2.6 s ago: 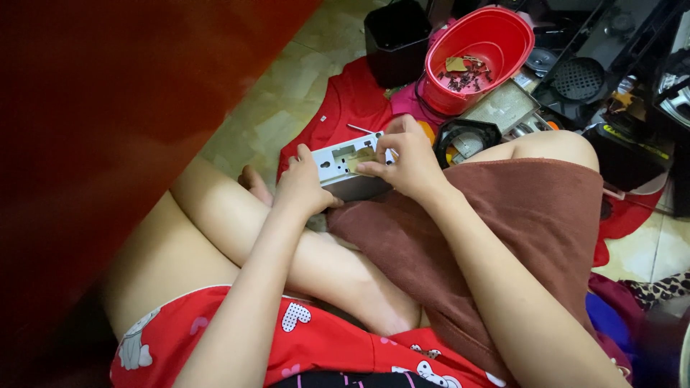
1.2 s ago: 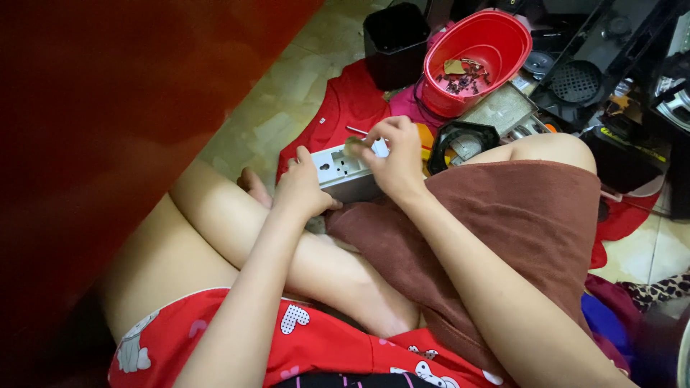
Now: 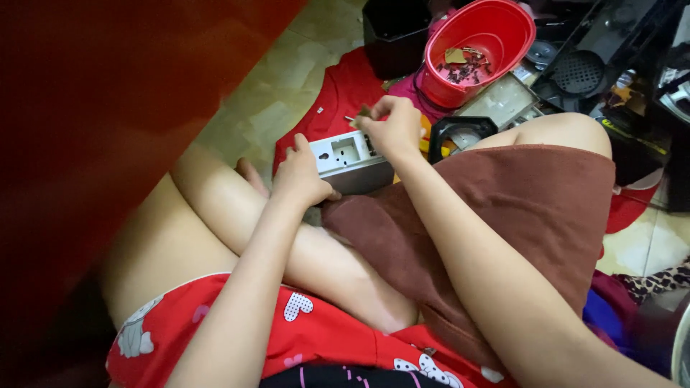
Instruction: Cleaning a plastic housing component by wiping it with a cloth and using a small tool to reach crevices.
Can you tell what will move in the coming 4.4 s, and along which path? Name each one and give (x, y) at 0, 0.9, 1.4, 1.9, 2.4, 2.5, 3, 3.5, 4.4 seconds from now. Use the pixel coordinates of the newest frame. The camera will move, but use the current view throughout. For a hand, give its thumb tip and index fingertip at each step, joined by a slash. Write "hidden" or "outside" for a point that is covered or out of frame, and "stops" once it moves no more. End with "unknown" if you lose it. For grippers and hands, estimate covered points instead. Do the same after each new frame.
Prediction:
small olive cloth scrap: (362, 116) (313, 127) (325, 146) (385, 109) (346, 142) stops
left hand: (334, 198)/(299, 142) (342, 196)/(289, 120) (337, 198)/(291, 128) (340, 199)/(308, 142) stops
right hand: (361, 124)/(370, 122) (315, 135)/(323, 131) (323, 155)/(327, 143) (394, 122)/(398, 107) (347, 144)/(360, 140) (348, 144)/(360, 141) (348, 141)/(359, 141) (357, 140)/(360, 136) (361, 139)/(360, 135)

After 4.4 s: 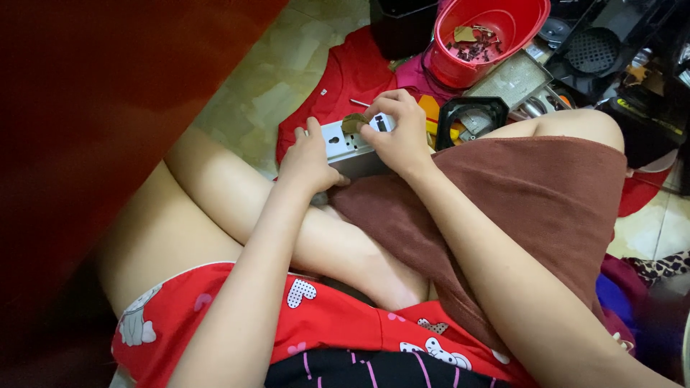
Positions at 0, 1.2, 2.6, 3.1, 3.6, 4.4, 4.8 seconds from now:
small olive cloth scrap: (354, 124) (359, 126) (365, 122) (364, 120) (340, 131) (344, 125) (333, 121)
left hand: (344, 183)/(309, 124) (343, 183)/(310, 127) (343, 184)/(311, 127) (343, 184)/(311, 127) (342, 185)/(310, 127) (360, 151)/(348, 117) (336, 129)/(330, 130)
right hand: (366, 126)/(365, 121) (367, 126)/(367, 123) (374, 125)/(378, 123) (375, 120)/(378, 120) (348, 132)/(352, 125) (351, 125)/(354, 119) (352, 112)/(347, 108)

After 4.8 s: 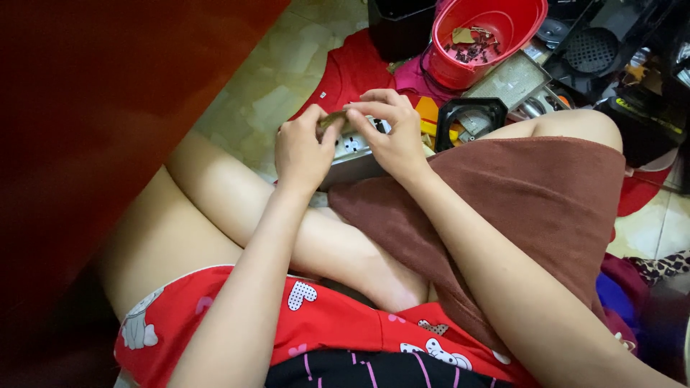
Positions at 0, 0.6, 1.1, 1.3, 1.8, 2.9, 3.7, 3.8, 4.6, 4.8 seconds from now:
small olive cloth scrap: (332, 121) (343, 130) (344, 131) (335, 129) (340, 133) (314, 147) (310, 142) stops
left hand: (335, 128)/(329, 129) (349, 137)/(334, 154) (350, 135)/(337, 153) (338, 129)/(331, 155) (339, 135)/(332, 155) (313, 150)/(298, 168) (305, 145)/(294, 161) (303, 145)/(293, 162) (306, 132)/(300, 149) (307, 141)/(296, 156)
right hand: (350, 111)/(345, 108) (369, 113)/(371, 108) (368, 111)/(372, 110) stops

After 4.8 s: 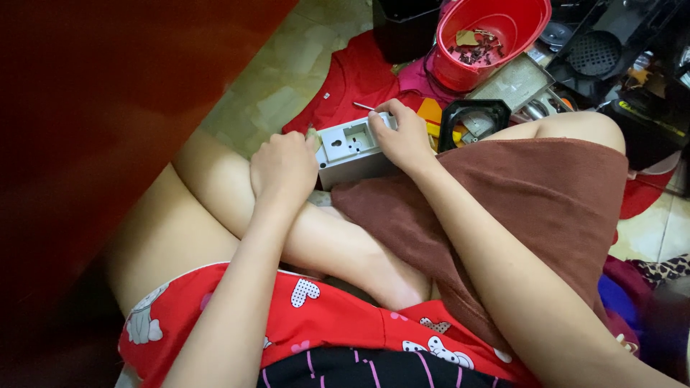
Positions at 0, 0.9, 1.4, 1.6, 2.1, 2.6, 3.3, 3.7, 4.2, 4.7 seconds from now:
small olive cloth scrap: (313, 138) (339, 119) (362, 130) (353, 131) (336, 147) (337, 147) (366, 132) (361, 134) (361, 134) (376, 127)
left hand: (310, 141)/(299, 156) (329, 124)/(322, 149) (341, 163)/(316, 119) (336, 180)/(314, 127) stops
right hand: (373, 114)/(376, 113) (341, 122)/(351, 128) (374, 124)/(385, 133) (361, 123)/(370, 135) (346, 140)/(358, 148) (348, 142)/(361, 150) (380, 128)/(390, 136) (374, 131)/(382, 139) (375, 130)/(383, 139) (395, 124)/(399, 131)

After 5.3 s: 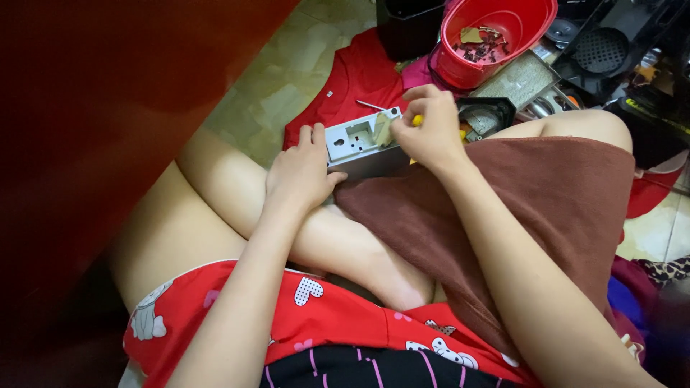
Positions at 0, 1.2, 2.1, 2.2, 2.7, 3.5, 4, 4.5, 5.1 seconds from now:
small olive cloth scrap: (383, 128) (395, 136) (376, 111) (360, 117) (331, 160) (337, 156) (395, 115) (385, 118) (385, 152)
right hand: (402, 125)/(405, 132) (409, 131)/(416, 139) (391, 111)/(399, 115) (376, 113)/(384, 117) (341, 154)/(353, 157) (352, 150)/(359, 148) (407, 110)/(418, 119) (398, 113)/(410, 121) (394, 143)/(404, 145)

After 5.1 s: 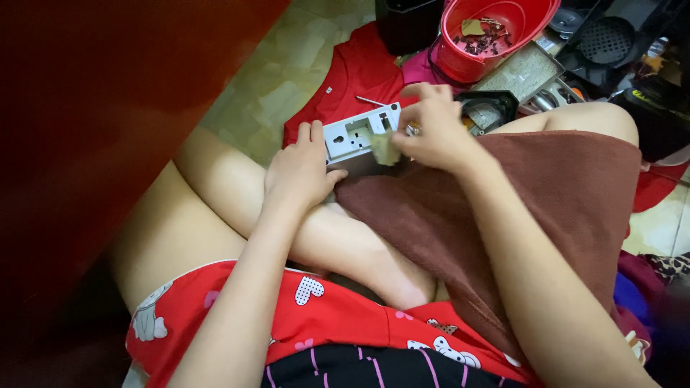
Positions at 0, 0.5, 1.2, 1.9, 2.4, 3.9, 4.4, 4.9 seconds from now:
silver plastic speaker housing: (362, 142) (365, 143) (356, 148) (356, 161) (364, 156) (365, 160) stops
small olive cloth scrap: (385, 148) (422, 130) (356, 98) (357, 125) (385, 121) (391, 133) (395, 140) (385, 138)
left hand: (338, 177)/(313, 126) (340, 189)/(314, 126) (346, 174)/(331, 101) (363, 162)/(334, 112) (361, 127)/(353, 151) stops
right hand: (395, 138)/(405, 140) (437, 119)/(443, 123) (365, 111)/(369, 116) (372, 125)/(379, 133) (403, 125)/(402, 133) (402, 133)/(405, 140) (401, 138)/(407, 148) (395, 128)/(401, 138)

